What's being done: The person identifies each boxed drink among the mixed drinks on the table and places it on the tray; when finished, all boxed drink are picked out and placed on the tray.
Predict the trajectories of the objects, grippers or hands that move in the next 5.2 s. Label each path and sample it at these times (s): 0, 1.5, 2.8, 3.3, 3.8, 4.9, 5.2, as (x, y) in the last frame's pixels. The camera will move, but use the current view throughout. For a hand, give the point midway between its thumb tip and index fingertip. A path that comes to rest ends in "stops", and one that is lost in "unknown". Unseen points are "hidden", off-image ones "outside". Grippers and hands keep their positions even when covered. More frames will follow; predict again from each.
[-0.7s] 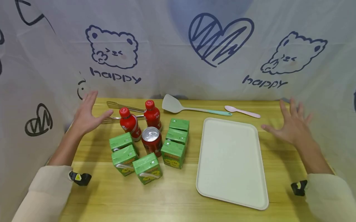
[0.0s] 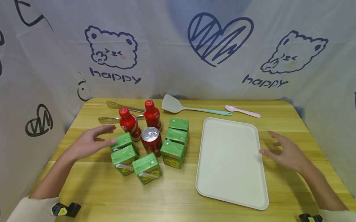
green drink carton: (122, 142) (122, 141) (119, 128) (129, 121) (160, 113) (225, 118) (235, 122)
left hand: (118, 132) (121, 138) (117, 121) (126, 114) (157, 107) (222, 113) (233, 116)
right hand: (259, 139) (252, 172) stops

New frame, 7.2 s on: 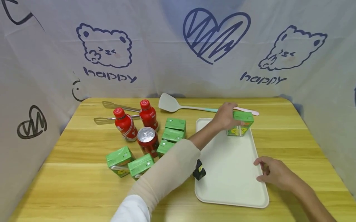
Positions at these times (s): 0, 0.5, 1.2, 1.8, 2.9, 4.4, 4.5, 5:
green drink carton: (120, 162) (120, 162) (120, 162) (120, 162) (119, 162) (114, 156) (113, 154) (109, 146)
left hand: (237, 113) (246, 111) (181, 113) (132, 129) (124, 153) (118, 147) (117, 145) (112, 137)

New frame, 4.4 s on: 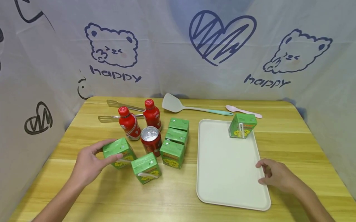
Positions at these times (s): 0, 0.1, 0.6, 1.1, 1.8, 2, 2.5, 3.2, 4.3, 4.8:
green drink carton: (120, 153) (118, 152) (115, 143) (127, 132) (164, 123) (178, 123) (202, 128) (233, 143) (249, 143) (250, 142)
left hand: (122, 145) (121, 143) (117, 134) (129, 125) (165, 116) (179, 116) (204, 121) (233, 137) (249, 137) (250, 135)

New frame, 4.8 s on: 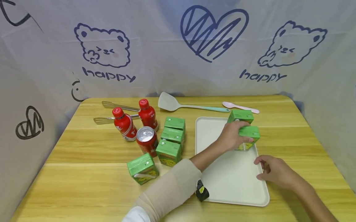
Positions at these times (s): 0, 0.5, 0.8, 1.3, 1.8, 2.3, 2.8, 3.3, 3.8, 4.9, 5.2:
green drink carton: (143, 169) (143, 169) (143, 169) (143, 169) (143, 169) (143, 169) (142, 169) (142, 168) (142, 167) (163, 170) (176, 169)
left hand: (246, 131) (247, 130) (247, 129) (217, 135) (171, 145) (147, 155) (147, 161) (147, 160) (146, 158) (167, 163) (180, 162)

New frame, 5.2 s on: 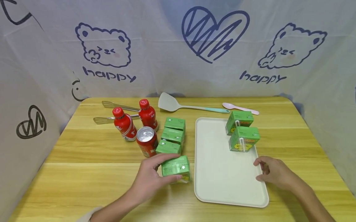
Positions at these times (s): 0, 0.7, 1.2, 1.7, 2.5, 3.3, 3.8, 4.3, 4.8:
green drink carton: (176, 170) (210, 164) (235, 160) (249, 161) (251, 160) (248, 161) stops
green drink carton: (169, 147) (169, 147) (169, 147) (169, 147) (169, 147) (169, 147) (169, 147) (169, 156) (168, 156)
left hand: (180, 163) (213, 156) (237, 153) (250, 155) (252, 154) (205, 145) (173, 147) stops
right hand: (249, 169) (250, 170) (252, 175) (252, 180) stops

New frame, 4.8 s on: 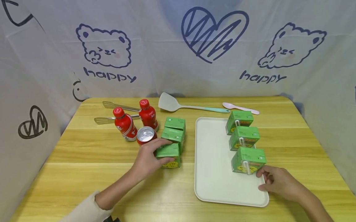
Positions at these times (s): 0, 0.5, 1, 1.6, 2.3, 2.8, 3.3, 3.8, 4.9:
green drink carton: (168, 155) (173, 155) (186, 152) (204, 137) (213, 125) (216, 122) stops
left hand: (173, 149) (177, 149) (189, 145) (207, 131) (216, 120) (217, 117) (216, 115) (213, 113) (178, 121)

